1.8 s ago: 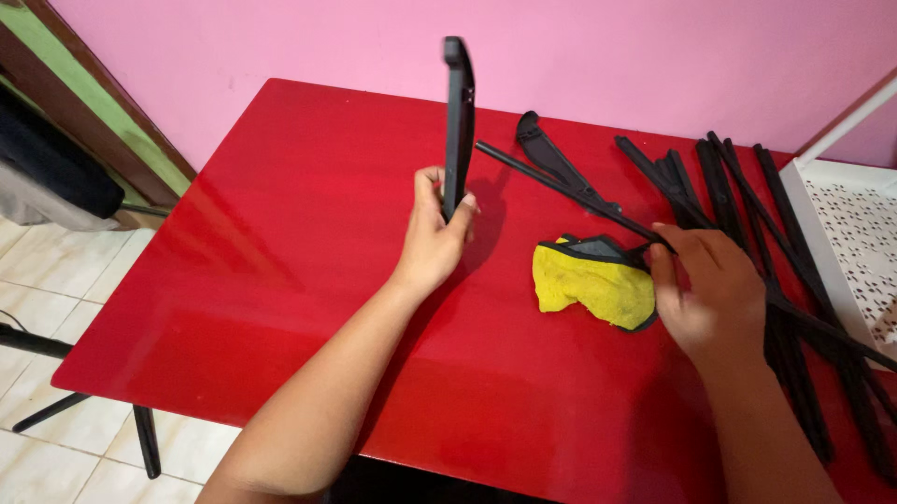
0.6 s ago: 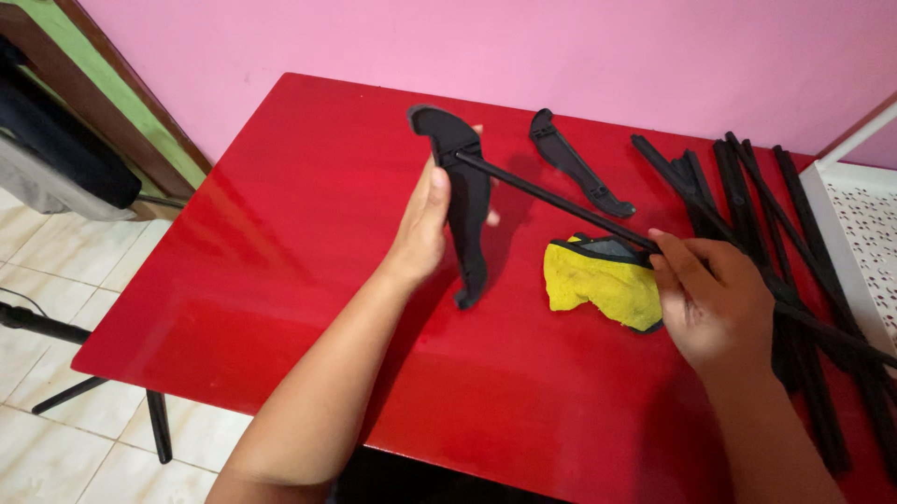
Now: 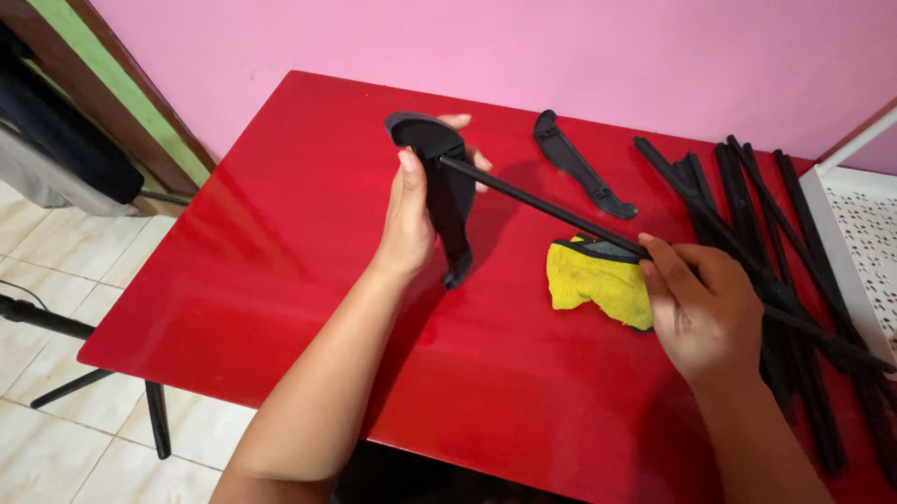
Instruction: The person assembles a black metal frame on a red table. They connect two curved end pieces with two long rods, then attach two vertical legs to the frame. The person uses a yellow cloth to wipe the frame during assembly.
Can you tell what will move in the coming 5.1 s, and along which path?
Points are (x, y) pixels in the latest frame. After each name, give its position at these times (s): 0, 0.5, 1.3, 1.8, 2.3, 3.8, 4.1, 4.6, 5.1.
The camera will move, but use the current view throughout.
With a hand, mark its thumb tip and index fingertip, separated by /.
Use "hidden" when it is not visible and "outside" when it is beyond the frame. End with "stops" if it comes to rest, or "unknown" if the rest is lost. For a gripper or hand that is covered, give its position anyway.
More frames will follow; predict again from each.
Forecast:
black curved plastic end piece: (447, 197) (421, 161) (442, 157) (461, 135) (440, 181) (411, 212) (406, 217) (404, 224) (362, 218)
long black metal rod: (656, 255) (649, 262) (667, 232) (657, 259) (628, 273) (572, 309) stops
left hand: (398, 156)/(461, 122) (416, 171)/(446, 127) (438, 166)/(428, 96) (446, 156)/(466, 165) (437, 154)/(450, 166) (412, 188)/(415, 192) (409, 193)/(409, 191) (410, 199)/(401, 189) (513, 246)/(511, 226)
right hand: (646, 263)/(648, 237) (635, 263)/(634, 245) (652, 237)/(644, 216) (614, 252)/(610, 238) (590, 275)/(581, 262) (756, 271)/(769, 251) (781, 262)/(788, 254) (805, 282)/(820, 263) (701, 239)/(702, 221)

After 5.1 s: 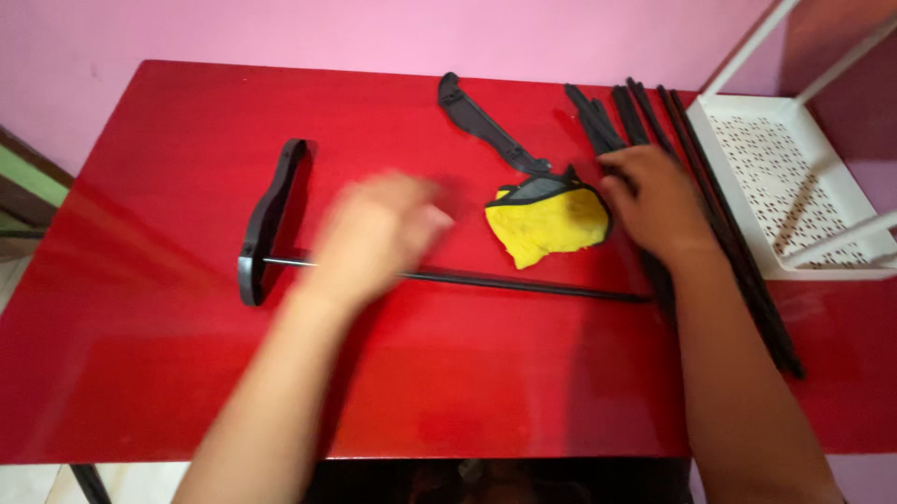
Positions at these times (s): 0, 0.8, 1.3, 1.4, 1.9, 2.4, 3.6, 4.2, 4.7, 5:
black curved plastic end piece: (486, 129) (513, 114) (532, 171) (520, 171) (446, 201) (460, 276) (461, 279) (459, 272) (436, 246) (432, 231)
long black metal rod: (460, 280) (414, 271) (406, 266) stops
yellow cloth with dark trim: (548, 220) (548, 220) (548, 220) (548, 220) (551, 223) (584, 187) (463, 299) (471, 290) (438, 352) (473, 343)
pile of black rods: (673, 217) (695, 255) stops
left hand: (431, 223)/(424, 201) (477, 277)/(477, 257) (476, 229)/(456, 200) (479, 221)/(459, 180) (425, 180)/(434, 162) (468, 221)/(472, 224) (448, 205)/(486, 233) (450, 202)/(479, 217) (400, 182)/(439, 211) (390, 179)/(447, 203)
right hand: (611, 184)/(609, 166) (558, 145)/(562, 148) (628, 211)/(620, 181) (611, 217)/(605, 184) (555, 248)/(553, 208) (610, 197)/(611, 169) (486, 311)/(465, 294) (491, 304)/(469, 283) (463, 377)/(439, 367) (487, 365)/(479, 355)

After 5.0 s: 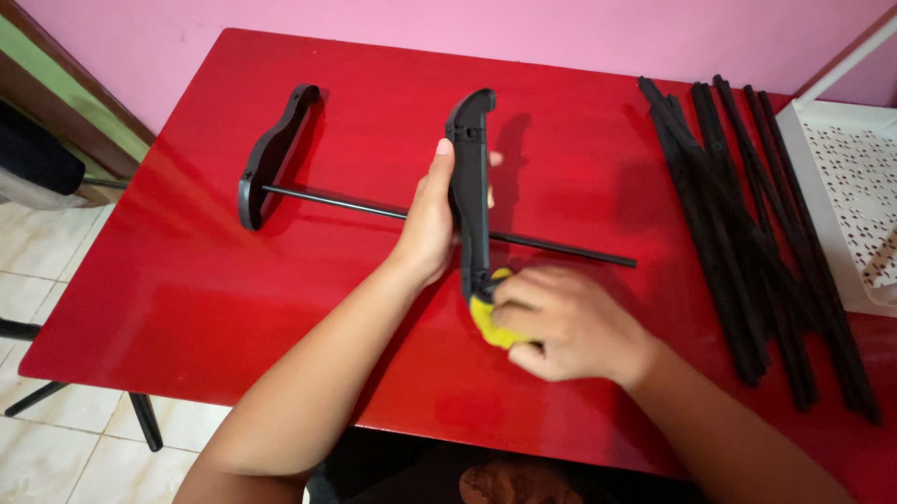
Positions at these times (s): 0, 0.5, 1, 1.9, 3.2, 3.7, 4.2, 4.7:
black curved plastic end piece: (472, 203) (505, 254) (500, 266) (498, 252) (495, 275) (645, 160) (654, 217) (634, 199)
yellow cloth with dark trim: (500, 314) (604, 208) (537, 214) (499, 296) (569, 117) stops
left hand: (438, 143)/(491, 175) (537, 216)/(536, 198) (488, 179)/(540, 230) (477, 172)/(521, 185) (531, 220)/(547, 216) (520, 216)/(519, 199) (523, 261)/(521, 246) (529, 234)/(518, 227)
right hand: (511, 341)/(505, 328) (614, 197)/(639, 176) (549, 252)/(526, 223) (503, 323)/(478, 308) (570, 231)/(559, 195) (681, 221)/(695, 200) (691, 251)/(698, 228) (651, 263)/(658, 192)

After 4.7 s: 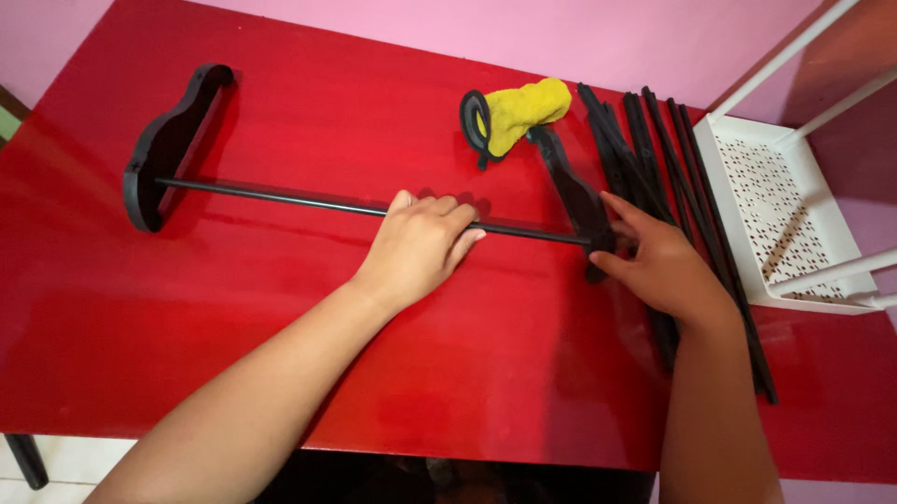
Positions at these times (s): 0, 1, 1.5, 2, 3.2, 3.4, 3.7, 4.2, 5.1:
black curved plastic end piece: (172, 144) (172, 144) (172, 144) (212, 152) (246, 158) (240, 167) (223, 186) (239, 196) (248, 198)
black curved plastic end piece: (579, 200) (575, 211) (592, 224) (605, 226) (640, 239) stops
long black metal rod: (376, 211) (366, 211) (385, 221) (417, 228) (443, 253) stops
long black metal rod: hidden hidden hidden hidden hidden (689, 227) (684, 219) (685, 236) (596, 187)
left hand: (477, 234)/(466, 228) (479, 237)/(479, 224) (455, 208)/(456, 176) (166, 106)/(206, 109) (243, 140)/(248, 112) (246, 133)/(244, 112) (240, 137)/(248, 127) (253, 144)/(266, 144) (263, 147)/(275, 140)
right hand: (595, 263)/(601, 193) (572, 273)/(582, 196) (587, 251)/(600, 185) (616, 208)/(624, 172) (681, 192)/(682, 184) (690, 223)/(703, 217) (693, 221)/(697, 216) (688, 230)/(700, 220) (598, 190)/(599, 181)

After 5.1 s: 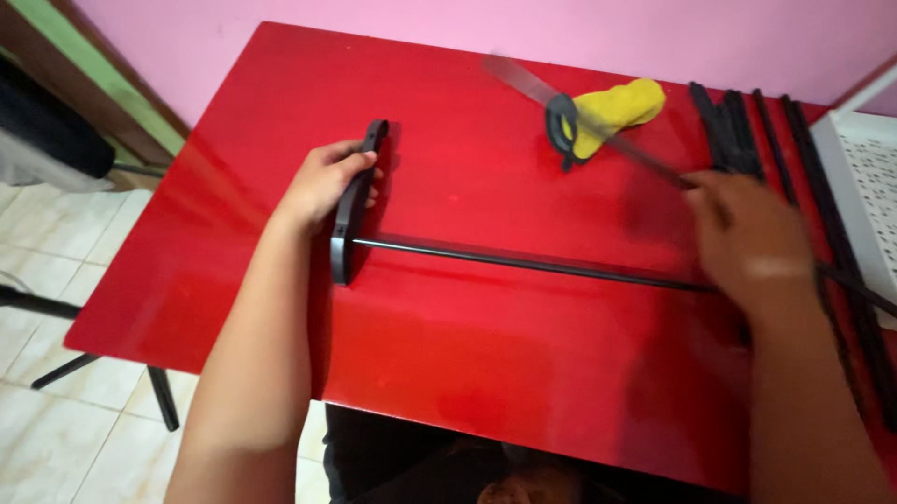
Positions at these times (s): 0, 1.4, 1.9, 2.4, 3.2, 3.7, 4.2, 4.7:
black curved plastic end piece: (357, 200) (356, 202) (358, 203) (360, 201) (337, 202) (346, 183) stops
black curved plastic end piece: (746, 247) (746, 247) (746, 247) (746, 247) (731, 229) (724, 221) stops
long black metal rod: (701, 193) (566, 195) (578, 196) (592, 170) (576, 140) (576, 140) (537, 135) (530, 146)
left hand: (369, 155)/(378, 148) (366, 156)/(377, 135) (369, 156)/(380, 137) (370, 155)/(381, 132) (342, 154)/(341, 132) (643, 187)/(661, 139) (676, 159)/(694, 134) (694, 163)/(688, 154)
right hand: (696, 196)/(698, 186) (573, 203)/(572, 194) (573, 205)/(571, 194) (576, 179)/(573, 168) (619, 177)/(623, 126) (716, 225)/(741, 152) (720, 220)/(731, 156) (717, 213)/(732, 153)

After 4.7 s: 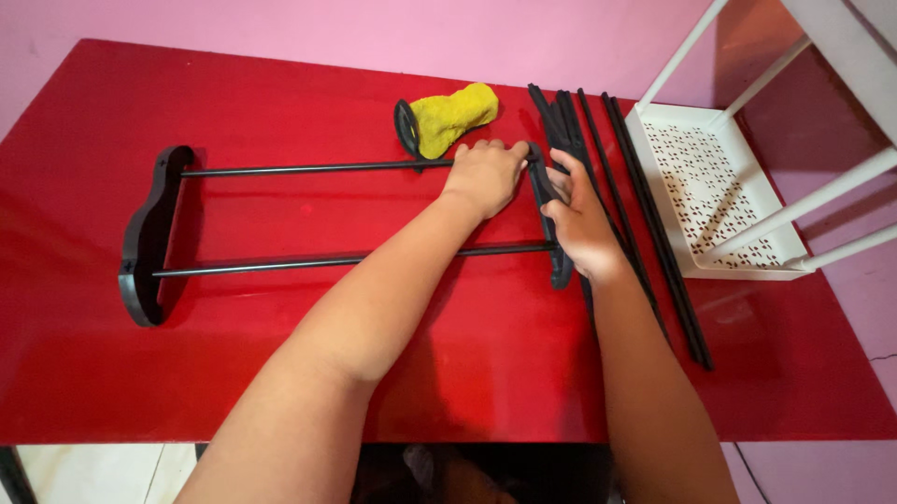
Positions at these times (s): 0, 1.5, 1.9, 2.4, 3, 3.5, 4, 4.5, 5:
black curved plastic end piece: (153, 234) (153, 234) (135, 264) (148, 267) (137, 276) (174, 267) (195, 264) (199, 261) (187, 264)
black curved plastic end piece: (549, 217) (540, 216) (558, 221) (564, 226) (565, 239) (565, 230) (566, 220) stops
long black metal rod: (356, 260) (356, 260) (363, 287) (365, 290) (366, 296) (392, 286) stops
long black metal rod: (359, 165) (347, 184) (354, 184) (357, 189) (359, 193) (366, 191) stops
yellow cloth with dark trim: (444, 119) (444, 119) (444, 119) (444, 119) (444, 119) (444, 119) (355, 111) (234, 215) (241, 209)
left hand: (524, 165)/(520, 156) (242, 134)/(238, 103) (96, 160)/(146, 156) (124, 160)/(158, 151) (94, 154)/(155, 138) (143, 164)/(174, 149) (197, 192)/(196, 157) (201, 191)/(194, 155) (194, 195)/(186, 157)
right hand: (548, 209)/(551, 153) (562, 184)/(553, 178) (563, 171)/(547, 162) (567, 172)/(547, 168) (597, 165)/(574, 155) (495, 166)/(488, 117) (368, 125)/(363, 85) (219, 216)/(215, 213) (252, 194)/(244, 185)

